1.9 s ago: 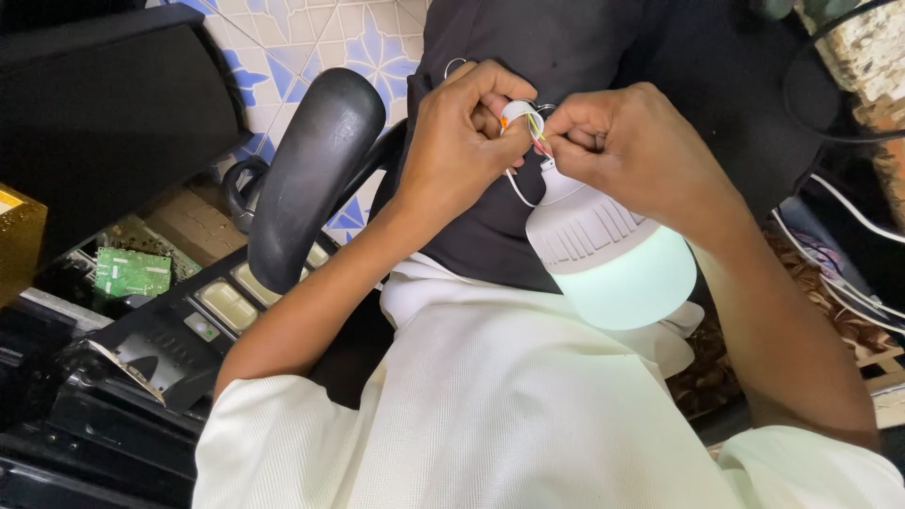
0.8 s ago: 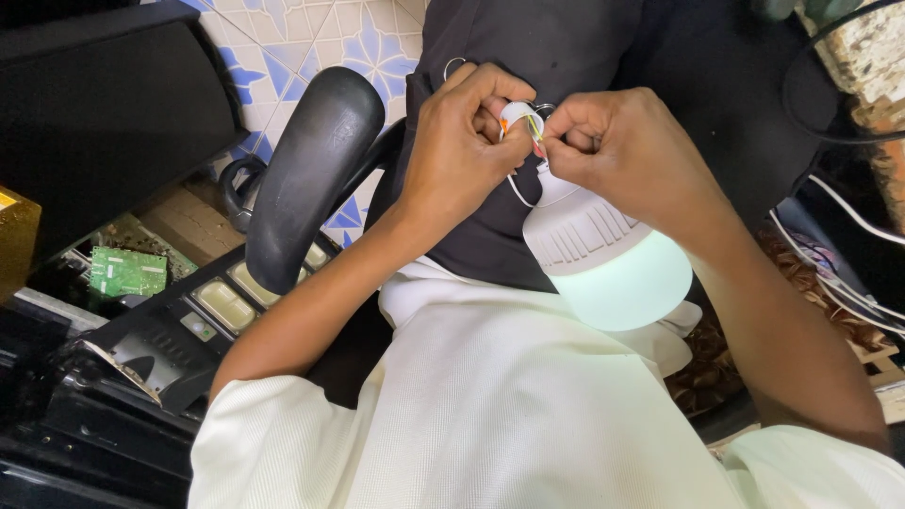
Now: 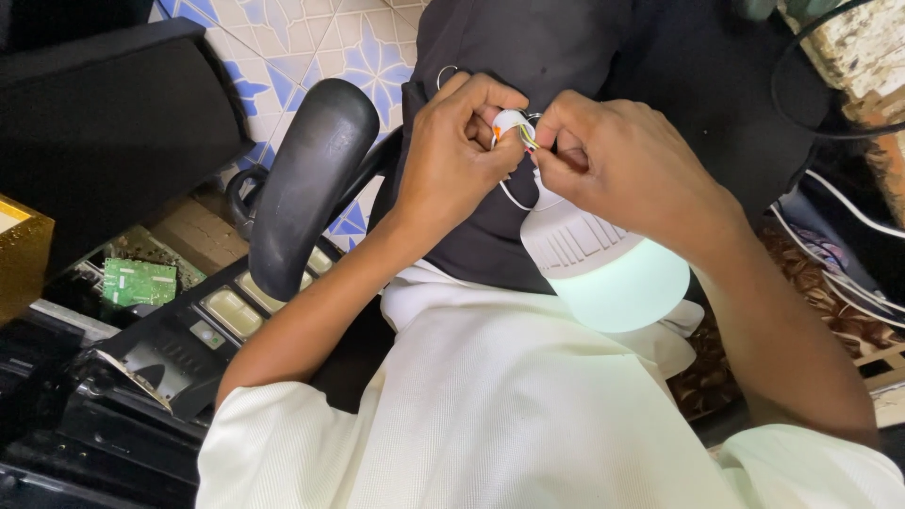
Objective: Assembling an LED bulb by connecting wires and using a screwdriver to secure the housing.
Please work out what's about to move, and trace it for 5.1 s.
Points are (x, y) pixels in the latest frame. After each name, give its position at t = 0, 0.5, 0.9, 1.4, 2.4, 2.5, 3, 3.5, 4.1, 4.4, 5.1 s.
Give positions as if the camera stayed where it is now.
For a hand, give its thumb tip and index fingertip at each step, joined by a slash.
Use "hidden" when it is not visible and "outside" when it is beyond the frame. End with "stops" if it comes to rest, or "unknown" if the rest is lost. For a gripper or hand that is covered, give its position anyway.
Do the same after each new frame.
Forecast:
right hand: (544, 159)/(558, 151) (544, 146)/(561, 155) (552, 136)/(564, 144) (553, 145)/(570, 138) (544, 146)/(557, 152) (549, 144)/(560, 155) (539, 142)/(552, 133) (538, 139)/(556, 149) (548, 136)/(555, 138) (546, 138)/(555, 138) (535, 128)/(549, 135)

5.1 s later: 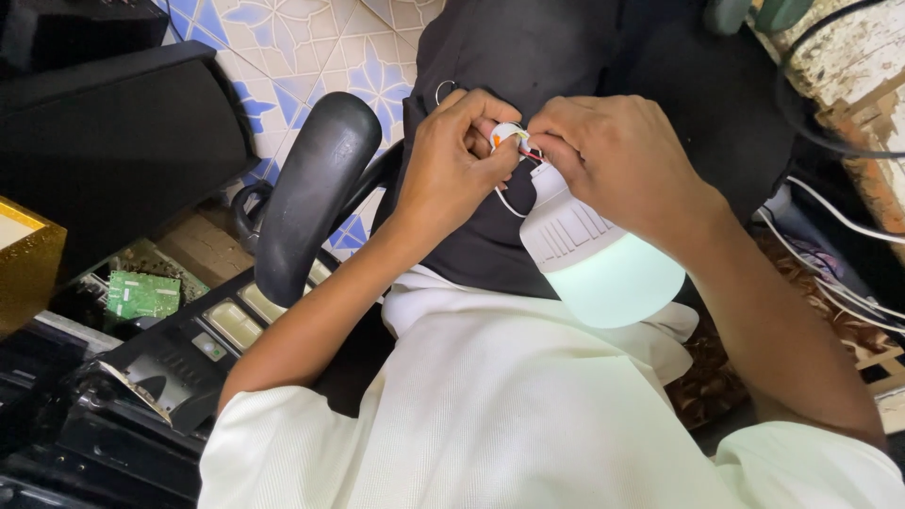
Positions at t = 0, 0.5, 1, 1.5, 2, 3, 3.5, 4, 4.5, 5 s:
left hand: (510, 143)/(517, 128) (504, 146)/(521, 111) (497, 147)/(529, 118) (515, 153)/(528, 127) (515, 149)/(522, 135) (516, 141)/(527, 129) (518, 142)/(534, 130) (510, 153)/(536, 115) (506, 151)/(531, 111) (507, 145)/(529, 123)
right hand: (530, 136)/(543, 143) (532, 140)/(557, 141) (564, 131)/(555, 140) (527, 140)/(554, 139) (522, 140)/(545, 140) (530, 136)/(543, 143) (535, 136)/(553, 144) (542, 135)/(550, 150) (535, 137)/(551, 147) (527, 131)/(556, 143)

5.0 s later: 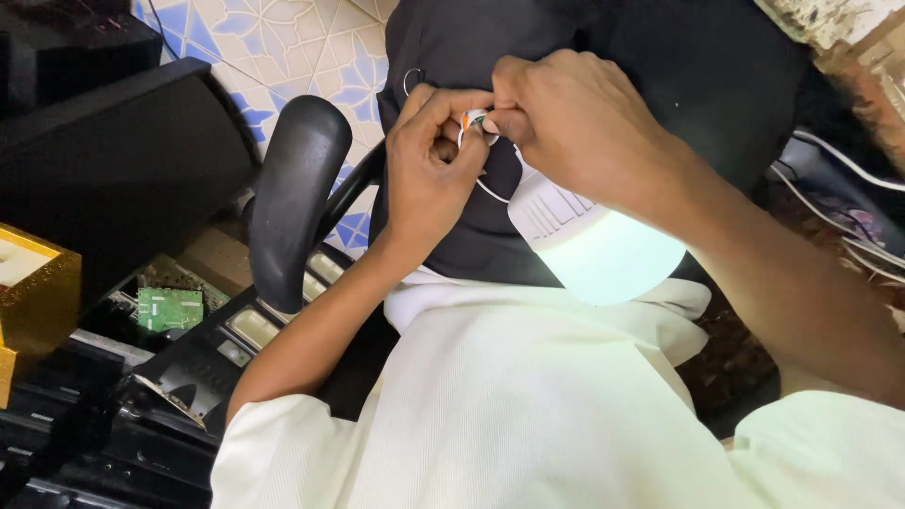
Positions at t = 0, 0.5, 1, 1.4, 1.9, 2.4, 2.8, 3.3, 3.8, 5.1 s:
right hand: (496, 112)/(528, 121) (497, 119)/(516, 131) (500, 117)/(517, 122) (497, 122)/(515, 126) (492, 119)/(510, 128) (501, 107)/(518, 121) (500, 131)/(515, 126) (512, 124)/(520, 129) (515, 124)/(519, 130) unknown

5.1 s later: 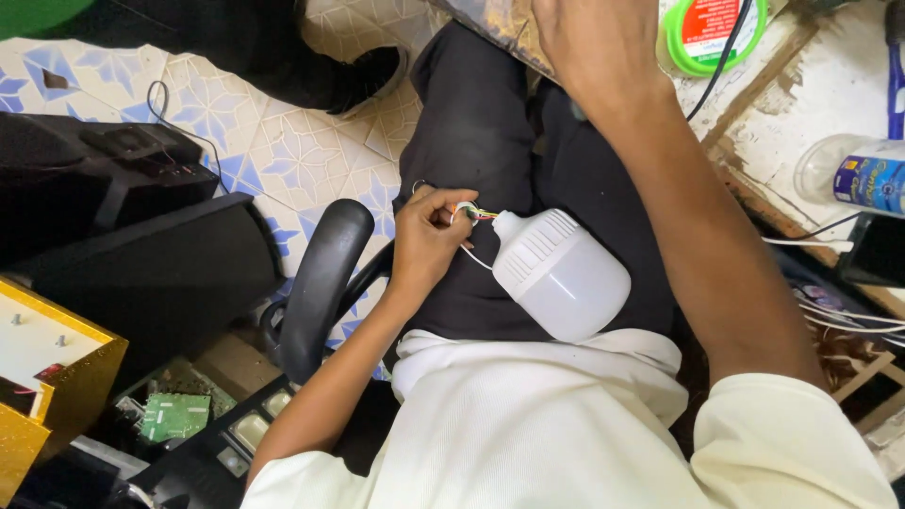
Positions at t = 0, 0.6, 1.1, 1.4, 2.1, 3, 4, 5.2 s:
left hand: (463, 214)/(473, 192) (462, 215)/(477, 196) (463, 220)/(453, 165) (463, 221)/(459, 172) (463, 217)/(463, 185) (465, 215)/(452, 193) stops

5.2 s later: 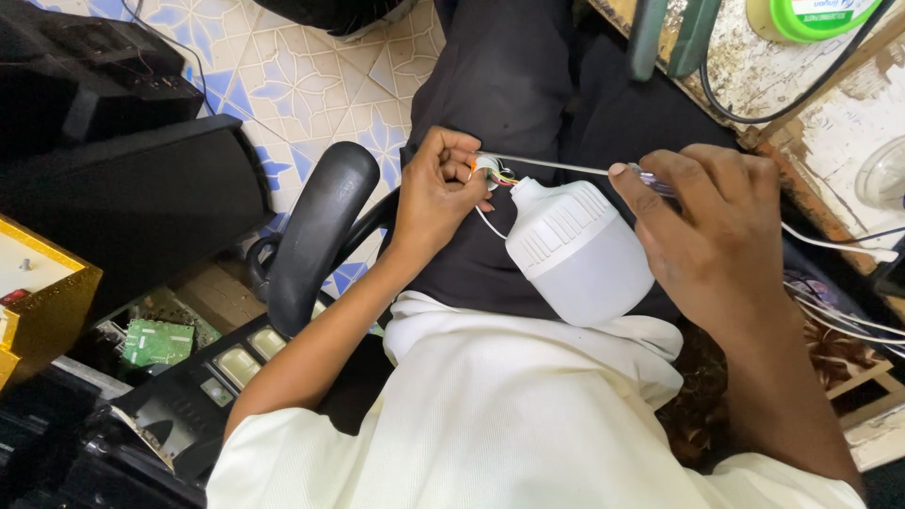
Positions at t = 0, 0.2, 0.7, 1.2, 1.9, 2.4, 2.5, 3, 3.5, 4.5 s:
clear-handled screwdriver: (588, 170) (588, 169) (598, 178) (614, 250) (576, 254) (548, 253) (544, 253) (540, 249) (536, 244) (554, 223)
left hand: (484, 173)/(477, 153) (483, 174)/(476, 144) (484, 180)/(473, 129) (485, 182)/(473, 140) (484, 182)/(471, 155) (480, 184)/(471, 163) stops
right hand: (644, 183)/(618, 174) (653, 182)/(618, 173) (671, 188)/(649, 189) (663, 297)/(672, 283) (609, 325)/(610, 306) (574, 321)/(572, 303) (565, 316)/(568, 303) (562, 312)/(564, 298) (556, 301)/(561, 292) (601, 288)/(564, 265)

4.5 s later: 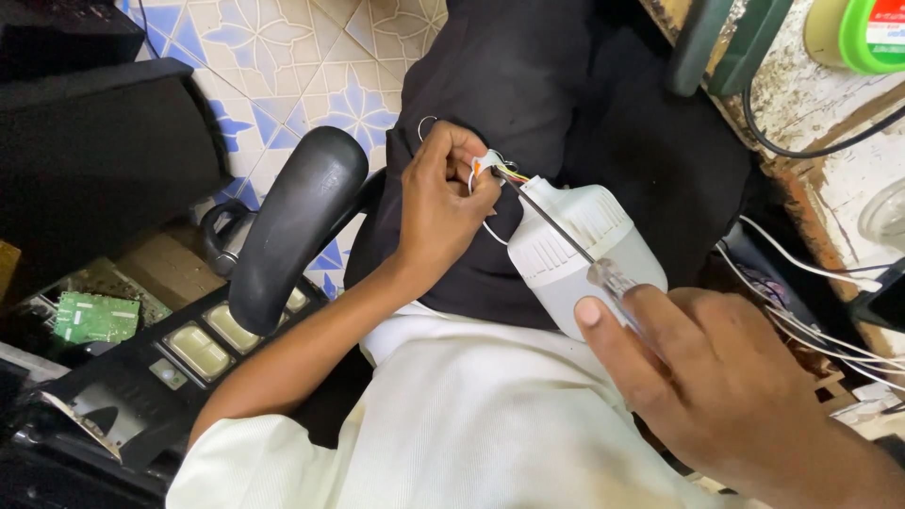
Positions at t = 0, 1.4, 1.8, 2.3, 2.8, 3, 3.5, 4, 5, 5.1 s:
clear-handled screwdriver: (583, 253) (579, 253) (591, 247) (601, 238) (592, 236) (584, 227) (606, 212) (593, 229) (594, 226) (593, 220)
left hand: (480, 178)/(481, 162) (477, 175)/(475, 163) (476, 176)/(476, 166) (473, 175)/(472, 166) (502, 181)/(501, 147) (493, 179)/(493, 146) (490, 179)/(491, 147) (500, 186)/(494, 150) stops
right hand: (627, 327)/(597, 307) (612, 313)/(597, 302) (619, 304)/(635, 263) (629, 290)/(642, 248) (669, 277)/(610, 246) (661, 271)/(594, 238) (633, 235)/(608, 230) (642, 261)/(618, 245) (637, 251)/(620, 231) (626, 251)/(627, 237)

